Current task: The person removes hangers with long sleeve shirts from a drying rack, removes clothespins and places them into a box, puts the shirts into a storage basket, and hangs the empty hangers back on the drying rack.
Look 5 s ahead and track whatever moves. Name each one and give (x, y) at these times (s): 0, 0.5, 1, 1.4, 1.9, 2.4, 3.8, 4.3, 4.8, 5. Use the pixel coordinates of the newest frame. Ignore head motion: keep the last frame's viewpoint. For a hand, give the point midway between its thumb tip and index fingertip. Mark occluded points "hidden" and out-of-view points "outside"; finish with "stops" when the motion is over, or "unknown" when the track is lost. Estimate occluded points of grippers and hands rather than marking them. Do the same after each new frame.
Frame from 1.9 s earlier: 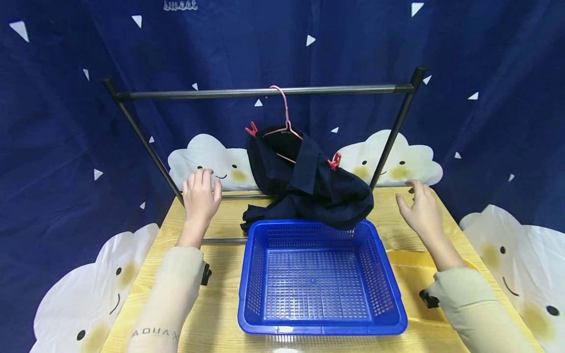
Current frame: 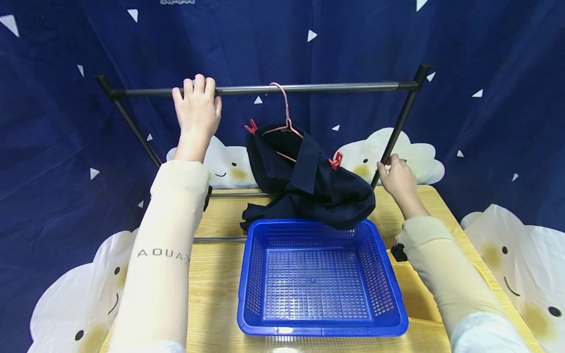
black metal drying rack: (264, 90) (264, 90) (270, 89) (277, 89) (286, 89) (295, 89) (324, 94) (329, 93) (336, 93) (339, 93)
left hand: (216, 89) (217, 88) (224, 87) (230, 87) (240, 86) (249, 86) (281, 93) (285, 93) (290, 93) (292, 93)
right hand: (387, 163) (387, 163) (393, 164) (398, 163) (406, 163) (414, 163) (436, 164) (440, 164) (444, 162) (447, 162)

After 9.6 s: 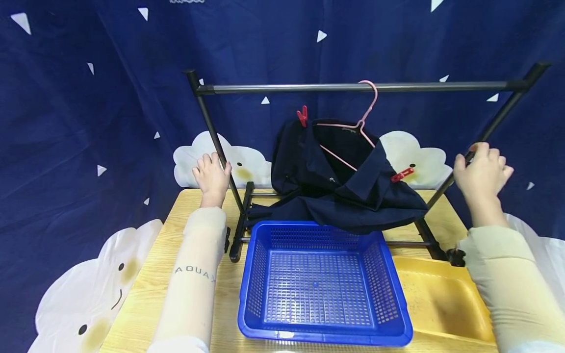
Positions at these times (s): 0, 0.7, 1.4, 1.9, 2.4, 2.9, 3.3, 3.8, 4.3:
navy long sleeve shirt: (343, 184) (343, 184) (343, 184) (341, 185) (340, 185) (338, 185) (340, 182) (342, 182) (338, 195)
pink wire hanger: (361, 126) (361, 126) (361, 126) (360, 127) (358, 127) (354, 126) (361, 120) (366, 124) (363, 146)
red clothespin: (403, 175) (403, 175) (403, 175) (401, 175) (400, 175) (399, 174) (404, 172) (412, 178) (416, 197)
red clothespin: (303, 116) (303, 116) (303, 116) (303, 116) (303, 117) (300, 118) (303, 110) (301, 107) (291, 126)
right hand: (470, 152) (423, 171) (405, 186) (402, 188) (401, 187) (400, 184) (405, 181) (411, 185) (415, 202)

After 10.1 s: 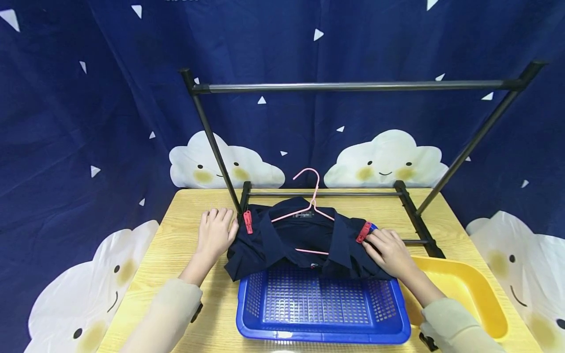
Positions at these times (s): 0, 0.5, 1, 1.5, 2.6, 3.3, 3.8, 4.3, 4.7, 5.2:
red clothespin: (364, 232) (364, 233) (364, 233) (364, 233) (365, 233) (365, 233) (365, 235) (369, 234) (384, 229) (410, 234)
left hand: (235, 216) (240, 230) stops
right hand: (367, 243) (366, 243) (367, 243) (368, 243) (372, 227) (368, 230) (368, 232) (374, 232) (390, 227) (411, 235)

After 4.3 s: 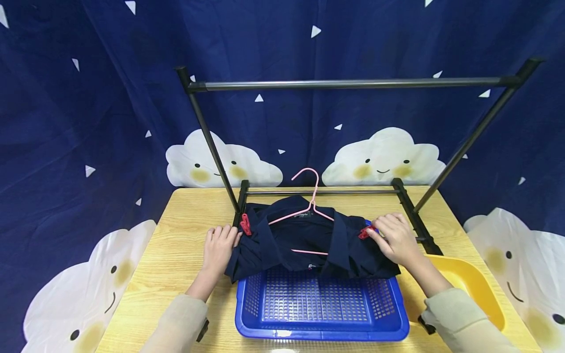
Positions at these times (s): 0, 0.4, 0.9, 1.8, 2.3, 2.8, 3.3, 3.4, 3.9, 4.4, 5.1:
red clothespin: (367, 232) (382, 227) (408, 232) (407, 264) (405, 270) (402, 271) (401, 278) stops
right hand: (373, 230) (388, 225) (409, 233) (406, 266) (401, 267) (401, 268) (401, 270) (400, 271) (400, 272) (400, 268) (394, 222)

